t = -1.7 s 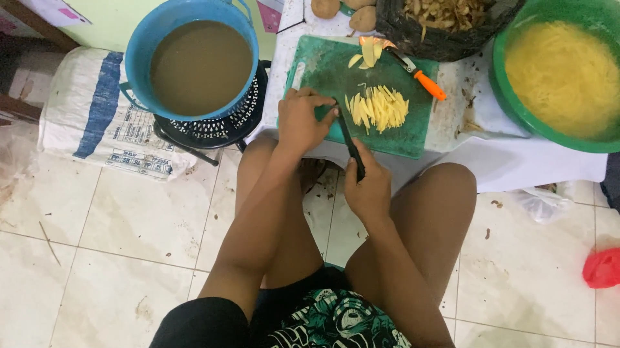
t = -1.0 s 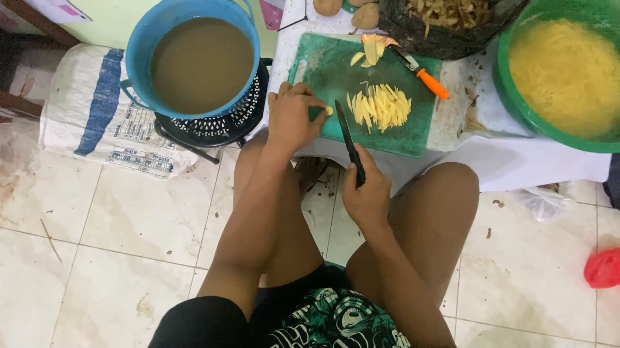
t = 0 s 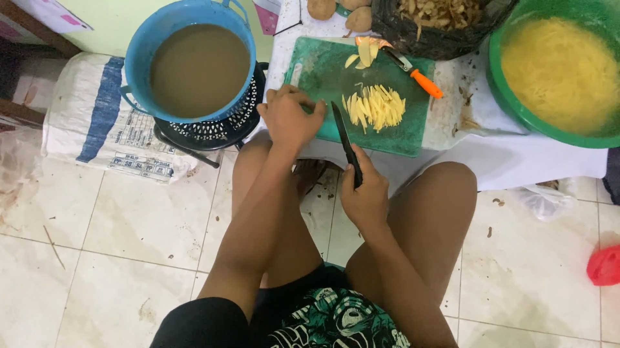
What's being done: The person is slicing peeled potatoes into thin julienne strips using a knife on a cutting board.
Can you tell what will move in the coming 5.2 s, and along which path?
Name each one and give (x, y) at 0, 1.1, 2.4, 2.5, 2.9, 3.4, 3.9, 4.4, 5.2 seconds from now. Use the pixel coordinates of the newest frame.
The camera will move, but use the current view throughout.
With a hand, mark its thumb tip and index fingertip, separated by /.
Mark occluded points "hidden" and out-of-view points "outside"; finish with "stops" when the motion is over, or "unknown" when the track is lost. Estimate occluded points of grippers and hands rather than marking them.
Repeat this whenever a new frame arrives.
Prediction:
black-handled kitchen knife: (348, 148) (338, 137) (335, 134) (334, 134) (333, 130) (332, 132) stops
left hand: (319, 104)/(315, 110) (322, 114)/(323, 111) (321, 116)/(321, 114) (321, 116)/(320, 114) (321, 114)/(321, 115) (322, 112)/(321, 114) (320, 110)/(320, 116) (320, 108)/(319, 109) (296, 98)/(301, 93)
right hand: (355, 165)/(352, 145) (343, 161)/(342, 139) (340, 159)/(340, 136) (340, 159)/(340, 137) (338, 153)/(337, 131) (337, 156)/(338, 133) (336, 158)/(338, 134) (338, 156)/(338, 131) (334, 157)/(333, 136)

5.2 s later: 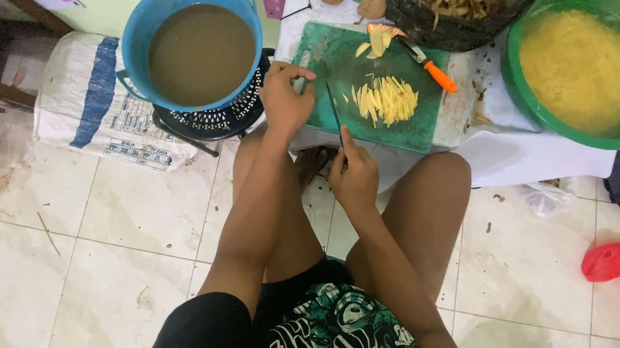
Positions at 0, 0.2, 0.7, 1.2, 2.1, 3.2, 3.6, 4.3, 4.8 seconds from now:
black-handled kitchen knife: (339, 126) (355, 122) (381, 129) (407, 117) (420, 119) (354, 131) (357, 127) (348, 126) (347, 126)
thin potato slice: (376, 42) (376, 42) (376, 42) (376, 42) (383, 34) (340, 105) stops
left hand: (306, 88)/(311, 83) (325, 90)/(336, 83) (378, 110)/(383, 102) (362, 42)/(367, 29) (379, 33)/(382, 31) (330, 103)/(331, 101) (330, 110)/(334, 101) (334, 109)/(337, 107) (334, 107)/(335, 107)
right hand: (345, 151)/(344, 129) (362, 144)/(359, 122) (380, 146)/(372, 128) (402, 145)/(409, 123) (412, 144)/(422, 123) (360, 154)/(359, 131) (364, 150)/(360, 125) (354, 154)/(352, 130) (353, 154)/(350, 129)

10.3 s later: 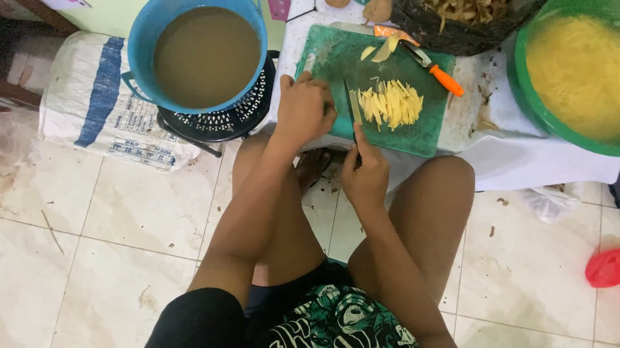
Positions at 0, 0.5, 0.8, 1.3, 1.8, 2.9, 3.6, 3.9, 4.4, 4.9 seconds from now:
black-handled kitchen knife: (353, 124) (354, 125) (368, 123) (427, 126) (447, 132) (364, 142) (355, 137) (355, 136) (352, 135) (347, 128)
narrow potato slice: (392, 43) (392, 43) (392, 43) hidden hidden (333, 103) (342, 114) stops
left hand: (329, 111)/(329, 113) (315, 92)/(320, 87) (331, 89)/(333, 78) (389, 48)/(389, 43) (387, 43)/(400, 35) (327, 109)/(330, 106) (336, 119)/(340, 119) stops
right hand: (358, 148)/(357, 125) (359, 149)/(359, 126) (370, 148)/(375, 124) (424, 152)/(437, 129) (445, 157)/(458, 133) (370, 165)/(367, 139) (363, 162)/(360, 139) (363, 162)/(360, 138) (356, 167)/(355, 141) (352, 155)/(352, 130)

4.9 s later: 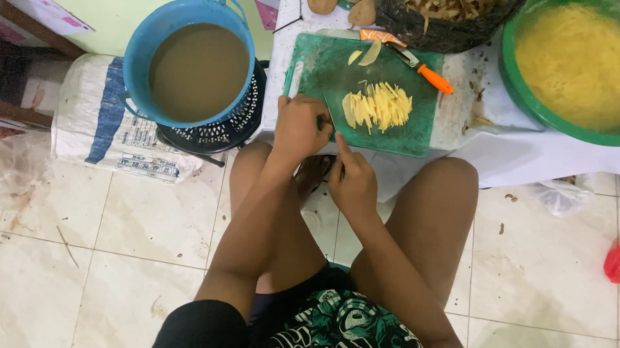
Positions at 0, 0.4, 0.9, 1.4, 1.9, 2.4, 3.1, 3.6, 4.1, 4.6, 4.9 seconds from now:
left hand: (326, 124)/(327, 125) (324, 124)/(325, 125) (323, 125)/(325, 126) (322, 123)/(323, 126) (321, 124)/(323, 126) (321, 124)/(322, 128) (322, 124)/(322, 126) (323, 122)/(323, 126) (306, 113)/(308, 112) (313, 116)/(311, 111) (314, 117)/(312, 110)

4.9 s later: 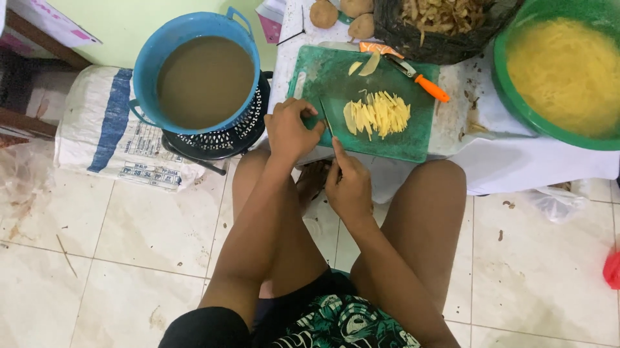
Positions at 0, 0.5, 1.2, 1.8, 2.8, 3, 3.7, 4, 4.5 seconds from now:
black-handled kitchen knife: (332, 136) (336, 137) (370, 123) (373, 121) (418, 124) (420, 125) (420, 132) stops
half-moon potato slice: (370, 65) (370, 65) (370, 65) (370, 65) (374, 59) (378, 52) (378, 49) (367, 52) (360, 46)
left hand: (317, 124)/(316, 117) (312, 120)/(313, 114) (366, 127)/(373, 126) (377, 131)/(382, 121) (375, 63)/(357, 66) (374, 61)/(364, 66) (380, 42)/(376, 55) (366, 61)/(367, 48) (364, 56)/(363, 69)
right hand: (338, 162)/(336, 139) (343, 160)/(341, 136) (377, 153)/(370, 130) (378, 151)/(371, 135) (411, 149)/(421, 128) (414, 150)/(423, 129) (415, 156)/(423, 135) stops

